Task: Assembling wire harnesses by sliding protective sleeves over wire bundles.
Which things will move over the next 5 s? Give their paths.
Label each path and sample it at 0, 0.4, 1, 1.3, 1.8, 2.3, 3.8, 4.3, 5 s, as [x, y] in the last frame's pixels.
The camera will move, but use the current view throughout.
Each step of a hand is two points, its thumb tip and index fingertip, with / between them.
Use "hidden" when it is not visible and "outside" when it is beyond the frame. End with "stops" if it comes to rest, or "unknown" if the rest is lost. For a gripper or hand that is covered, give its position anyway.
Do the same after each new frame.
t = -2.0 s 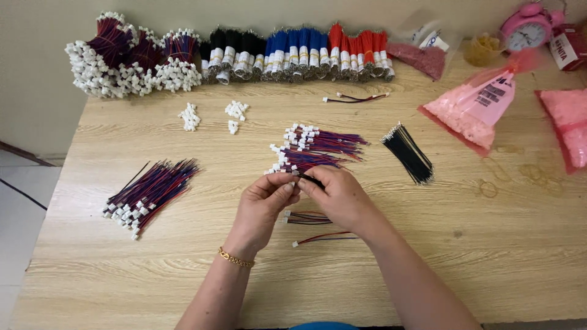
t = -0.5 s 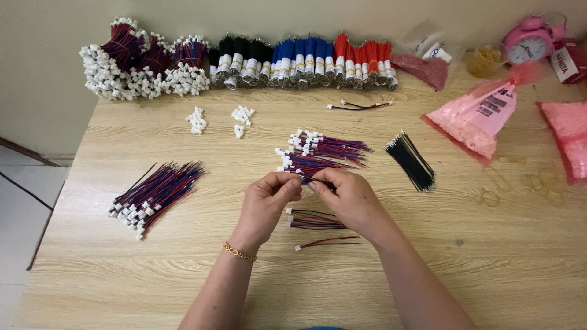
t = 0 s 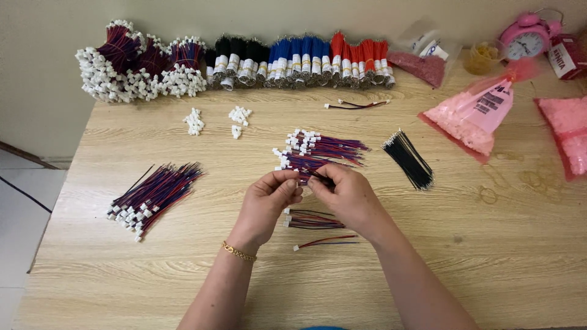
small bunch of black wires: [325, 181] [321, 183] [317, 185] [318, 186] [352, 152] [344, 172] [326, 180] [325, 179] [321, 186]
wire harness with white connector: [304, 182] [303, 183] [305, 185] [306, 186] [316, 209] [319, 209] hidden hidden hidden
left hand: [294, 182]/[298, 176] [292, 181]/[296, 175] [294, 183]/[298, 178] [298, 184]/[301, 179] [299, 203]/[300, 198] [299, 176]/[298, 171] [299, 181]/[301, 174] [300, 182]/[302, 175] [302, 190]/[303, 184]
right hand: [310, 186]/[311, 183] [309, 186]/[312, 183] [307, 190]/[311, 185] [306, 189]/[311, 186] [343, 156]/[342, 175] [331, 175]/[332, 173] [317, 182]/[318, 182] [318, 180]/[321, 182] [312, 189]/[316, 190]

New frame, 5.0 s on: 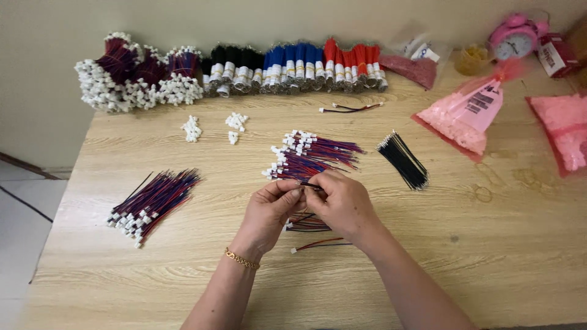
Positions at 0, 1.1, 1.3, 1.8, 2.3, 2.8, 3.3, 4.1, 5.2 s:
small bunch of black wires: [315, 187] [330, 183] [327, 185] [322, 187] [320, 185] [316, 186] [315, 184] [313, 188] [325, 178]
wire harness with white connector: [305, 186] [306, 212] [306, 212] hidden hidden hidden hidden hidden hidden
wire harness with white connector: hidden [290, 181] [292, 182] [299, 184] [298, 186] [297, 186] [298, 185] [301, 192] [306, 209]
left hand: [297, 191]/[298, 186] [277, 186]/[274, 180] [273, 185]/[269, 177] [288, 184]/[291, 180] [285, 187]/[292, 182] [284, 188]/[290, 182] [286, 188]/[292, 181] [294, 193]/[300, 187] [286, 195]/[287, 191]
right hand: [306, 190]/[310, 191] [321, 186]/[315, 184] [315, 186]/[313, 185] [309, 191]/[307, 188] [304, 190]/[307, 188] [302, 188]/[304, 185] [304, 187]/[306, 183] [304, 193]/[306, 191] [315, 178]/[312, 181]

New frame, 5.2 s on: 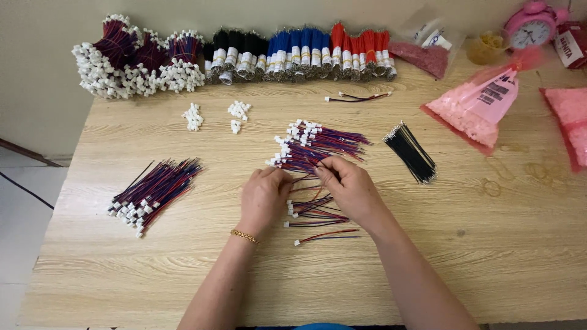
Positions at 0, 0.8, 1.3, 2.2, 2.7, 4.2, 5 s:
small bunch of black wires: [330, 170] [325, 180] [325, 179] [319, 177] [317, 180] [317, 212] [328, 189]
wire harness with white connector: [299, 176] [303, 178] [304, 178] [300, 177] [302, 178] [303, 198] [306, 210]
small pile of three-wire harnesses: [316, 216] [316, 216] [316, 216] [316, 216] [316, 216] [308, 227] [316, 230]
left hand: [289, 187]/[290, 183] [297, 181]/[298, 176] [297, 182]/[300, 174] [287, 171]/[293, 174] [293, 173]/[297, 176] [284, 210]/[283, 203] [285, 210]/[283, 200]
right hand: [320, 170]/[316, 173] [311, 180]/[307, 179] [309, 182]/[309, 179] [307, 178]/[307, 177] [307, 181]/[309, 179] [318, 221]/[314, 216] [326, 196]/[328, 192]

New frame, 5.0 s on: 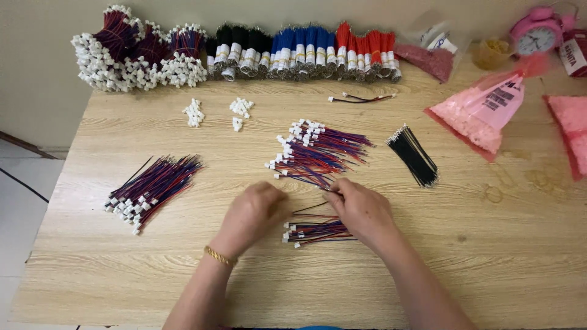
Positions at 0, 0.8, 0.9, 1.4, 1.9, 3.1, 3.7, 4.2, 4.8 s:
small bunch of black wires: [332, 191] [339, 183] [338, 184] [336, 187] [334, 183] [331, 183] [329, 185] [327, 185] [347, 164]
wire harness with white connector: [299, 180] [303, 177] [304, 177] [310, 182] [312, 181] [313, 183] [313, 184] [314, 188] [316, 208]
left hand: [287, 210]/[285, 200] [286, 172]/[284, 158] [289, 174]/[289, 160] [299, 178]/[302, 175] [304, 181]/[310, 178] [302, 184]/[307, 178] [303, 185]/[308, 179] [307, 189]/[311, 182] [284, 186]/[283, 179]
right hand: [330, 198]/[331, 194] [325, 180]/[321, 184] [325, 183]/[320, 185] [321, 185]/[315, 185] [321, 182]/[321, 178] [323, 184]/[322, 182] [319, 188]/[321, 189] [318, 187]/[320, 188] [349, 167]/[342, 168]

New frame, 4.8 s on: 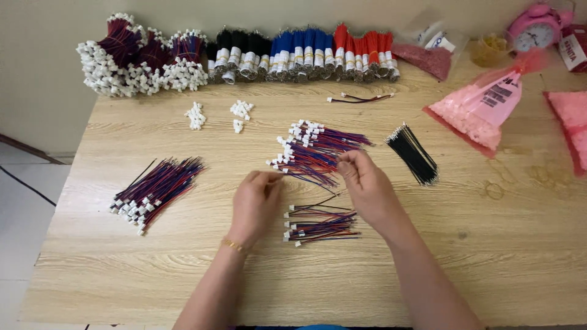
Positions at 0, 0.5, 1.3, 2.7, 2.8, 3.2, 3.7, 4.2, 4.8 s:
small bunch of black wires: [343, 162] [337, 179] [338, 178] [337, 182] [337, 181] [334, 183] [335, 183] hidden hidden
wire harness with white connector: hidden [296, 169] [304, 161] [315, 179] [315, 179] [312, 181] [314, 182] [317, 203] [317, 203]
left hand: [283, 185]/[282, 178] [288, 175]/[286, 170] [289, 164]/[289, 155] [305, 176]/[312, 173] [301, 174]/[311, 170] [298, 175]/[310, 172] [302, 177]/[312, 173] [301, 199]/[305, 196] [284, 164]/[280, 154]
right hand: [345, 164]/[339, 166] [325, 180]/[322, 182] [327, 181]/[325, 182] [323, 180]/[323, 179] [323, 179]/[325, 179] [320, 180]/[320, 182] [320, 180]/[322, 183] [333, 181]/[326, 188] [330, 176]/[327, 176]

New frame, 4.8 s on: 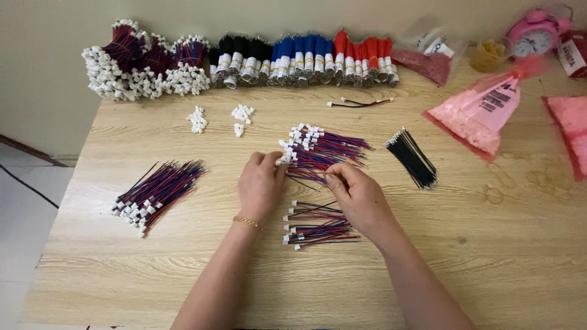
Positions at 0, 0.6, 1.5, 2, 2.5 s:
wire harness with white connector: [299, 167] [309, 169] [312, 181] [316, 182] [317, 186]
left hand: [285, 167]/[281, 157] [293, 168]/[289, 160] [304, 184]/[307, 175] [306, 184]/[309, 176] [313, 189]/[316, 182]
right hand: [330, 179]/[326, 179] [327, 178]/[323, 175] [320, 186]/[322, 186] stops

